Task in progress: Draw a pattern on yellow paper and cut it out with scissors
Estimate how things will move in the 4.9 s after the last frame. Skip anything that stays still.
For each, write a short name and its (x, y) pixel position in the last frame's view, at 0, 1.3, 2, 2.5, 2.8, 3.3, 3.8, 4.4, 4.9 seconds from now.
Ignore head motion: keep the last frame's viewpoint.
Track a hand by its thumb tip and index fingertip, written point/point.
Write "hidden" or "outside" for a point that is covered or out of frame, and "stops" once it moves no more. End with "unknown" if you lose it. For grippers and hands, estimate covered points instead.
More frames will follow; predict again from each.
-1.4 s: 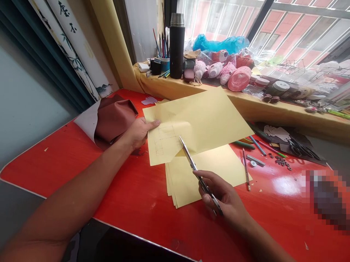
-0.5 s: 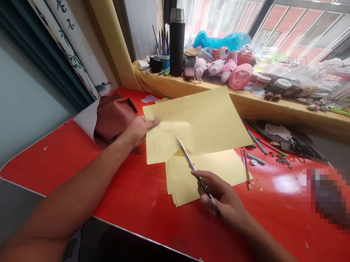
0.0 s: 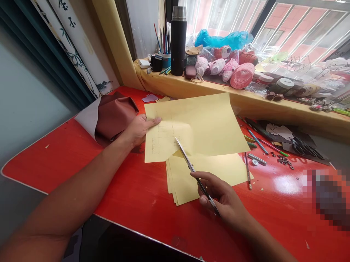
yellow paper sheet with drawn pattern: (195, 128) (194, 124) (188, 128) (187, 123) (184, 117) (185, 118) (188, 122) (189, 132) (183, 128)
left hand: (164, 119)/(164, 117) (162, 119)/(163, 116) (168, 128)/(169, 121) (169, 121)/(165, 120) (163, 116)/(161, 116) (164, 118)/(163, 117) (167, 121)/(167, 119) (169, 127)/(165, 127) (169, 127)/(165, 125)
right hand: (196, 195)/(189, 177) (198, 193)/(190, 176) (198, 186)/(191, 171) (194, 191)/(188, 175) (194, 189)/(188, 174) (200, 189)/(192, 173) (203, 192)/(193, 173) (201, 186)/(192, 172) (199, 178)/(191, 170)

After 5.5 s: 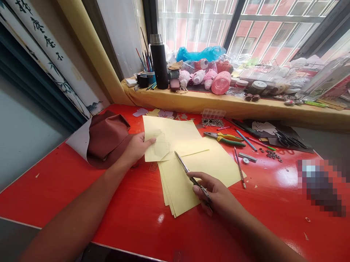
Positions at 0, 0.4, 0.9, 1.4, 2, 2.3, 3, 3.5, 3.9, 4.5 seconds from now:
yellow paper sheet with drawn pattern: (173, 136) (173, 137) (172, 137) (172, 138) (172, 138) (174, 133) (187, 138) (192, 143) (195, 145) (196, 145)
metal scissors: (192, 179) (190, 181) (190, 181) (189, 181) (189, 181) (187, 184) (190, 181) (188, 183) stops
left hand: (159, 138)/(157, 137) (160, 139)/(157, 137) (160, 139)/(156, 138) (156, 142)/(149, 141) (158, 141)/(154, 140) (155, 131)/(155, 134) (157, 134)/(157, 137) (159, 136)/(159, 142) stops
right hand: (191, 183)/(186, 176) (189, 187)/(184, 180) (188, 189)/(183, 179) (190, 190)/(184, 180) (189, 192)/(184, 181) (189, 198)/(181, 183) (199, 201)/(184, 180) (197, 204)/(182, 182) stops

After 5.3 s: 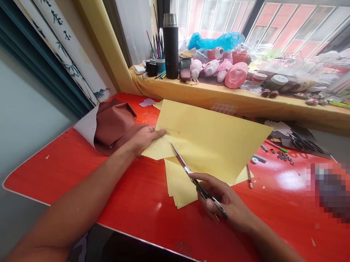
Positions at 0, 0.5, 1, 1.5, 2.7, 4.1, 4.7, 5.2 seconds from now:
yellow paper sheet with drawn pattern: (206, 140) (205, 140) (203, 139) (201, 141) (198, 146) (189, 139) (165, 103) (173, 99)
metal scissors: (194, 179) (195, 179) (194, 181) (193, 182) (190, 184) (193, 183) (204, 172) (211, 169)
left hand: (167, 130)/(167, 136) (168, 131)/(168, 136) (168, 131)/(167, 136) (168, 131)/(167, 133) (169, 133)/(169, 135) (162, 127)/(160, 129) (165, 127)/(163, 126) (168, 128)/(163, 128)
right hand: (203, 199)/(188, 177) (202, 200)/(188, 178) (200, 202)/(188, 180) (198, 202)/(186, 181) (194, 206)/(184, 185) (195, 205)/(186, 183) (207, 187)/(196, 170) (217, 184)/(201, 166)

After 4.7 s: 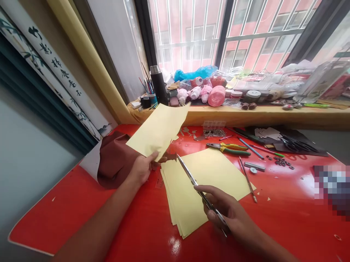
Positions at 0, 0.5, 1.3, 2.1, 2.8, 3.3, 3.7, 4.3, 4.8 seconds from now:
yellow paper sheet with drawn pattern: (159, 130) (164, 127) (178, 132) (183, 139) (181, 137) (185, 138) stops
metal scissors: (200, 191) (206, 188) (208, 186) stops
left hand: (161, 152)/(160, 150) (163, 152)/(160, 152) (169, 158)/(167, 154) (174, 164)/(172, 163) (174, 164)/(171, 167) (172, 162)/(172, 161) stops
right hand: (203, 207)/(193, 190) (210, 202)/(197, 185) (213, 197)/(200, 183) (215, 198)/(200, 182) (214, 198)/(201, 182) (214, 200)/(201, 183) (214, 199)/(200, 183) (212, 200)/(200, 185) (211, 199)/(200, 184)

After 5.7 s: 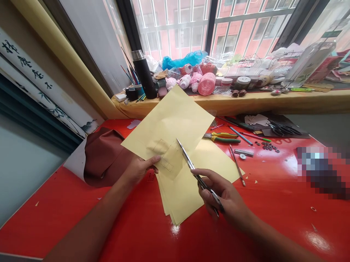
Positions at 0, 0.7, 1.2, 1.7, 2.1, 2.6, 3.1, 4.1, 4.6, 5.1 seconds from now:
yellow paper sheet with drawn pattern: (170, 130) (172, 131) (174, 131) (173, 132) (172, 131) (173, 131) (172, 133) (175, 137) (176, 138) (178, 139)
metal scissors: (196, 175) (195, 177) (194, 178) (192, 179) (193, 178) (192, 179) (192, 179) (190, 182) (189, 184) (187, 187)
left hand: (161, 156)/(160, 154) (158, 150)/(159, 153) (156, 149)/(156, 153) (153, 147)/(153, 150) (155, 149)/(155, 151) (154, 149)/(154, 151) (153, 148)/(154, 148) (151, 146)/(152, 143) stops
right hand: (199, 187)/(191, 174) (198, 190)/(188, 176) (197, 190)/(188, 177) (196, 194)/(187, 180) (195, 191)/(188, 177) (194, 192)/(188, 178) (195, 192)/(188, 178) (193, 197)/(185, 183) (192, 198)/(184, 184) (190, 202)/(183, 188)

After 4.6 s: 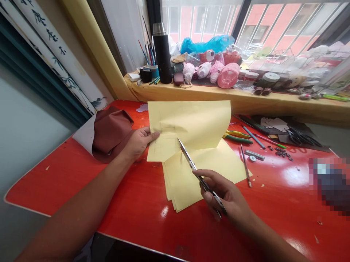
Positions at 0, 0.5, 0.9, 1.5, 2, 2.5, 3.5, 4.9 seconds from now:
metal scissors: (199, 175) (196, 178) (195, 178) (195, 179) (195, 179) (194, 182) stops
right hand: (202, 189)/(192, 175) (199, 193)/(190, 179) (198, 194)/(189, 179) (199, 196)/(190, 181) (197, 196)/(189, 181) (196, 199)/(187, 183) stops

